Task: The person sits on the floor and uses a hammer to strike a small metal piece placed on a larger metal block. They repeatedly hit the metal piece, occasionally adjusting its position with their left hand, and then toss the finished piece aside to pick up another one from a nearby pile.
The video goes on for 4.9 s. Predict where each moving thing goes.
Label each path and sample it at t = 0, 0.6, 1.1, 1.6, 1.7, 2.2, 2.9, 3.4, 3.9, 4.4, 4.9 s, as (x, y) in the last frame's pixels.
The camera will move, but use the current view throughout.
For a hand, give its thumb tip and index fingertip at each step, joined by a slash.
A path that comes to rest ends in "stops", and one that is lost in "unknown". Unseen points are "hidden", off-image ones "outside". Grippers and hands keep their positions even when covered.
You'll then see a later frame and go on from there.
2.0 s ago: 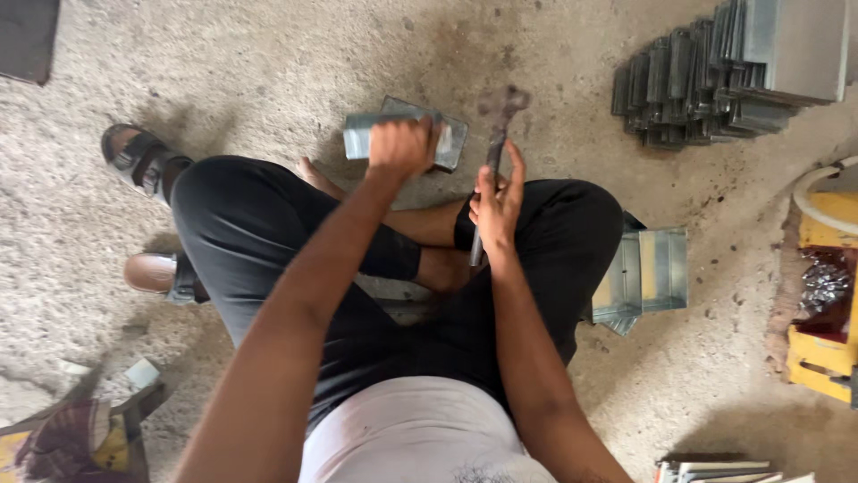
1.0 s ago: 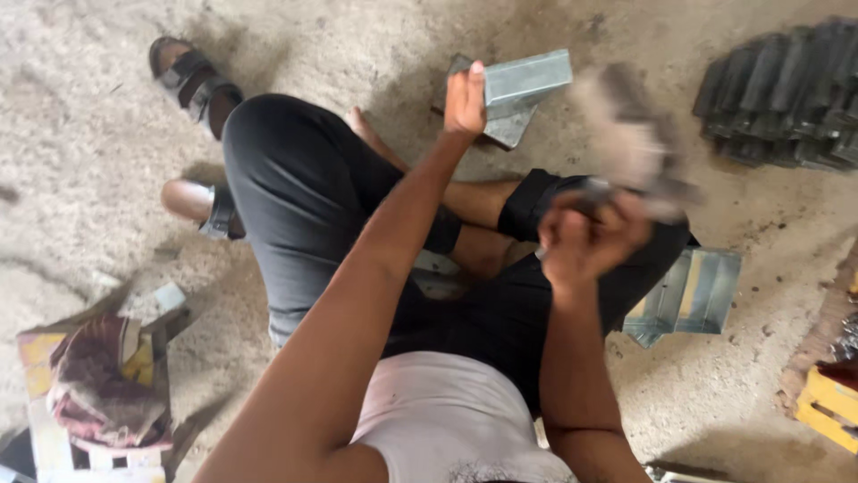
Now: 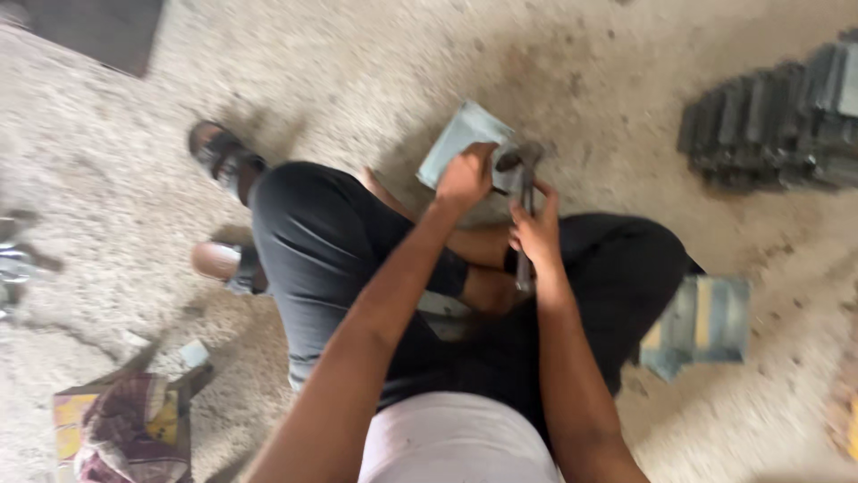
ball-peen hammer: (526, 195) (510, 204) (540, 222) (540, 222) (540, 222) (543, 214) (546, 204) (525, 181) (535, 180) (580, 174) (576, 167)
folded sheet-metal box: (463, 148) (414, 120) hidden hidden hidden outside outside hidden hidden hidden hidden
folded sheet-metal box: (670, 325) (670, 325) (670, 325) (657, 325) (681, 343) (549, 153) (469, 168) (462, 175) (472, 174) (478, 146) (476, 150)
left hand: (491, 151)/(499, 133) (383, 132)/(354, 108) (272, 78)/(258, 59) (376, 100)/(376, 92) (409, 148)/(424, 108) (469, 157)/(489, 164) (442, 140)/(459, 115) (466, 143)/(488, 136) (468, 148)/(494, 137) (493, 144)/(502, 121) (490, 141)/(494, 131)
right hand: (516, 204)/(537, 186) (494, 214)/(513, 190) (649, 234)/(659, 230) (642, 362)/(639, 363) (687, 369)/(702, 361) (517, 198)/(525, 184) (530, 209)/(557, 181) (517, 199)/(523, 159) (527, 201)/(541, 163) (563, 189)/(598, 158) (564, 174)/(590, 136)

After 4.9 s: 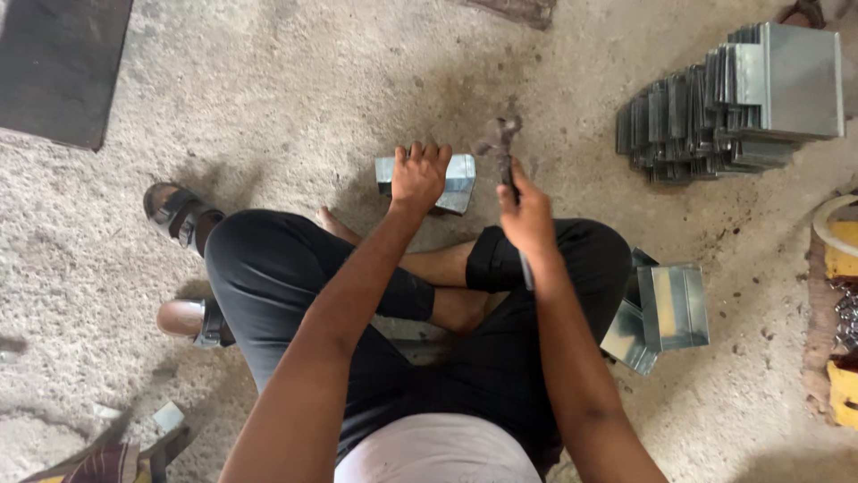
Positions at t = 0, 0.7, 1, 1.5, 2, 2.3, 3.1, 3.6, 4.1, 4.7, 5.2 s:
ball-peen hammer: (509, 174) (520, 206) (535, 192) (459, 163) (470, 182) (516, 172) (494, 220) (490, 223) (490, 204) (571, 246) (513, 193)
folded sheet-metal box: (425, 173) (423, 169) (449, 159) (452, 155) (455, 160) (425, 175) (420, 179) (413, 189) (413, 181) (462, 147) (464, 149)
left hand: (439, 164)/(441, 155) (432, 168)/(437, 147) (427, 182)/(424, 161) (433, 180)/(427, 166) (433, 179)/(433, 155) (439, 165)/(443, 144) (429, 157)/(427, 124) (450, 205)/(437, 199) (451, 153)/(436, 167) (433, 158)/(438, 166) (434, 160)/(442, 166)
right hand: (500, 182)/(516, 147) (509, 220)/(533, 186) (509, 235)/(558, 194) (455, 193)/(466, 155) (464, 200)/(476, 164) (505, 194)/(528, 158) (489, 223)/(504, 197) (480, 224)/(496, 198) (490, 218)/(505, 188) (534, 278)/(559, 258) (500, 231)/(527, 203)

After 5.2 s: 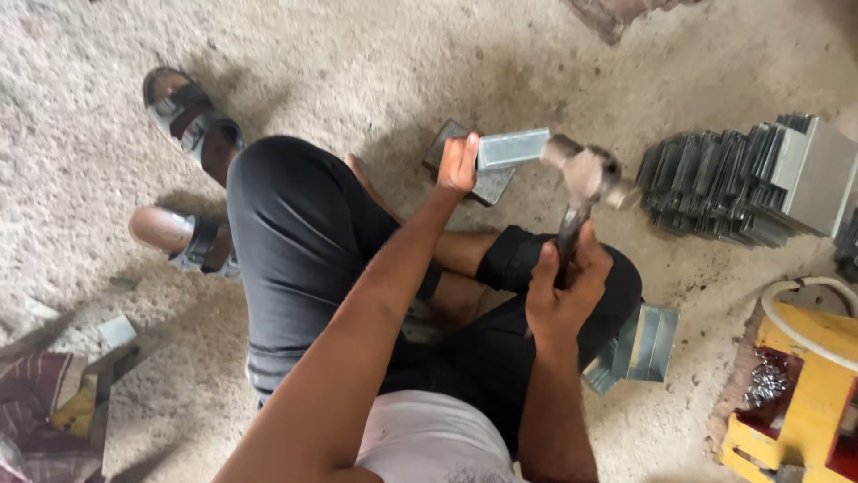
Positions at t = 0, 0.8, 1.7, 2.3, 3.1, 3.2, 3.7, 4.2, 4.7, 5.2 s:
ball-peen hammer: (576, 215) (500, 233) (533, 232) (504, 214) (536, 200) (514, 197) (545, 233) (498, 195) (528, 202) (521, 217)
folded sheet-metal box: (512, 149) (453, 154) (445, 199) (450, 191) (455, 151) (447, 143) (501, 151) (497, 160) (487, 158) (439, 154)
left hand: (471, 148)/(474, 155) (445, 168)/(468, 140) (447, 169)/(473, 160) (448, 165)/(480, 160) (473, 149)/(475, 142) (476, 151)/(485, 136) (463, 160)/(470, 135) (462, 174)/(466, 156) (461, 171)/(453, 134) (418, 159)/(406, 116)
right hand: (550, 248)/(583, 228) (490, 234)/(507, 217) (517, 227)/(553, 212) (497, 225)/(519, 200) (525, 211)/(538, 190) (508, 210)/(525, 192) (528, 230)/(561, 219) (496, 221)/(515, 181) (517, 223)/(538, 187) (506, 235)/(533, 207)

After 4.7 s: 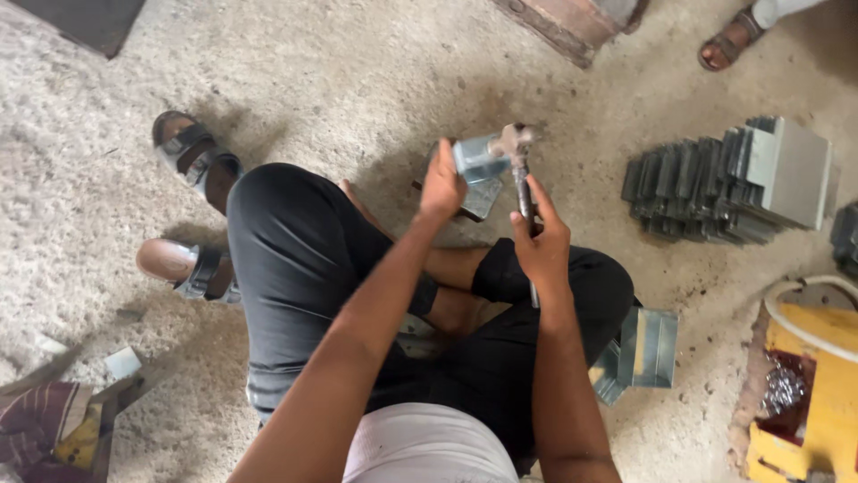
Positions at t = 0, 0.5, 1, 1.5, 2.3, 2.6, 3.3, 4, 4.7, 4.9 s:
ball-peen hammer: (523, 190) (527, 212) (524, 207) (524, 218) (685, 252) (538, 210) (595, 195) (520, 213) (498, 222) (477, 228)
folded sheet-metal box: (483, 157) (439, 160) (458, 181) (445, 157) (501, 158) (502, 157) (461, 151) (472, 152) outside outside
left hand: (459, 172)/(449, 137) (418, 165)/(404, 126) (438, 158)/(436, 122) (470, 189)/(477, 159) (464, 146)/(464, 164) (467, 147)/(465, 166) (494, 137)/(478, 146) (452, 161)/(445, 135) (321, 7)/outside (344, 124)/(334, 105)
right hand: (513, 212)/(531, 175) (507, 230)/(531, 201) (504, 225)/(528, 195) (507, 224)/(525, 207) (608, 274)/(669, 260) (518, 236)/(536, 214) (558, 227)/(587, 211) (502, 227)/(517, 206) (490, 224)/(496, 206) (587, 231)/(607, 220)

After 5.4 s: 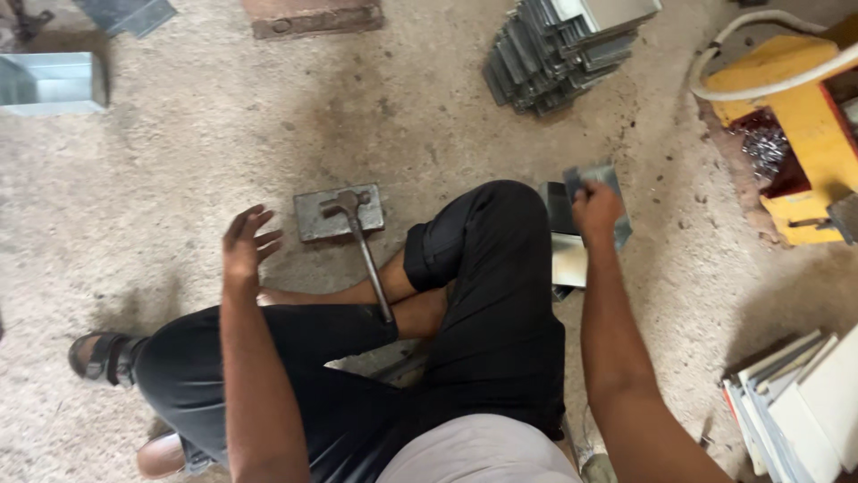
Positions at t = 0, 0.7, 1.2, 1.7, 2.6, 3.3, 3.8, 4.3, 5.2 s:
ball-peen hammer: (363, 248) (363, 248) (385, 219) (391, 191) (385, 192) (357, 167) (411, 211) (267, 222) (304, 204)
folded sheet-metal box: (598, 204) (248, 214) (302, 213) (347, 224) (306, 189) (307, 192) (330, 156) (343, 166) (343, 165)
left hand: (255, 217)/(261, 208) (232, 222)/(239, 228) (268, 194)/(258, 197) (330, 194)/(318, 158) (330, 175)/(331, 157) (334, 171)/(330, 164) (326, 182)/(309, 160) (341, 190)/(323, 172) (342, 190)/(319, 173)
right hand: (577, 190)/(581, 181) (371, 175)/(374, 152) (382, 223)/(383, 213) (394, 205)/(399, 176) (398, 206)/(402, 175) (386, 181)/(385, 156) (413, 219)/(424, 194) (337, 214)/(324, 181) (358, 216)/(351, 188)

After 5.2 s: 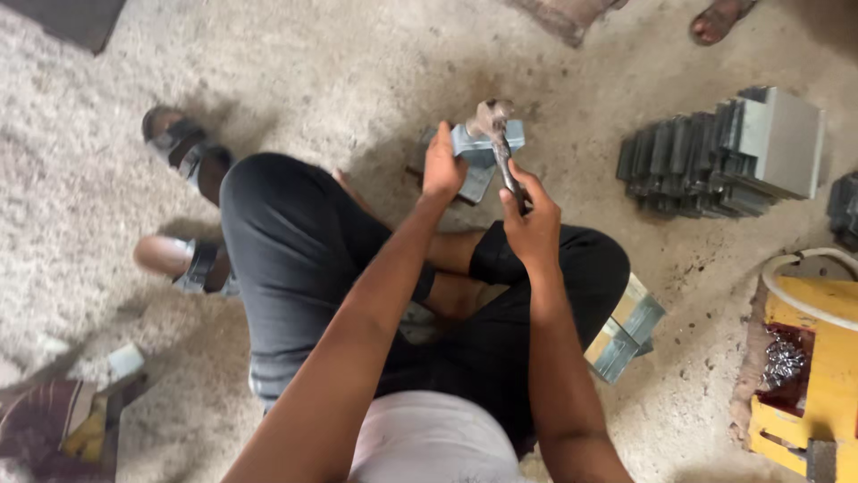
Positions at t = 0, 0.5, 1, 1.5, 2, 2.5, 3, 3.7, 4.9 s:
ball-peen hammer: (503, 154) (510, 188) (488, 160) (507, 196) (499, 206) (588, 187) (519, 173) (503, 215) (482, 213)
folded sheet-metal box: (488, 140) (434, 160) (444, 153) (442, 174) (431, 165) (488, 137) (501, 142) (434, 131) (435, 152)
left hand: (458, 157)/(451, 130) (413, 149)/(397, 115) (420, 135)/(419, 91) (463, 160)/(445, 128) (467, 183)/(466, 141) (444, 129)/(450, 135) (461, 133)/(467, 126) (443, 128)/(445, 114) (404, 141)/(414, 110)
right hand: (503, 192)/(515, 166) (505, 198)/(521, 177) (482, 178)/(496, 161) (491, 201)/(510, 190) (492, 204)/(504, 195) (566, 204)/(610, 180) (514, 184)/(534, 156) (494, 205)/(506, 190) (480, 205)/(489, 192)

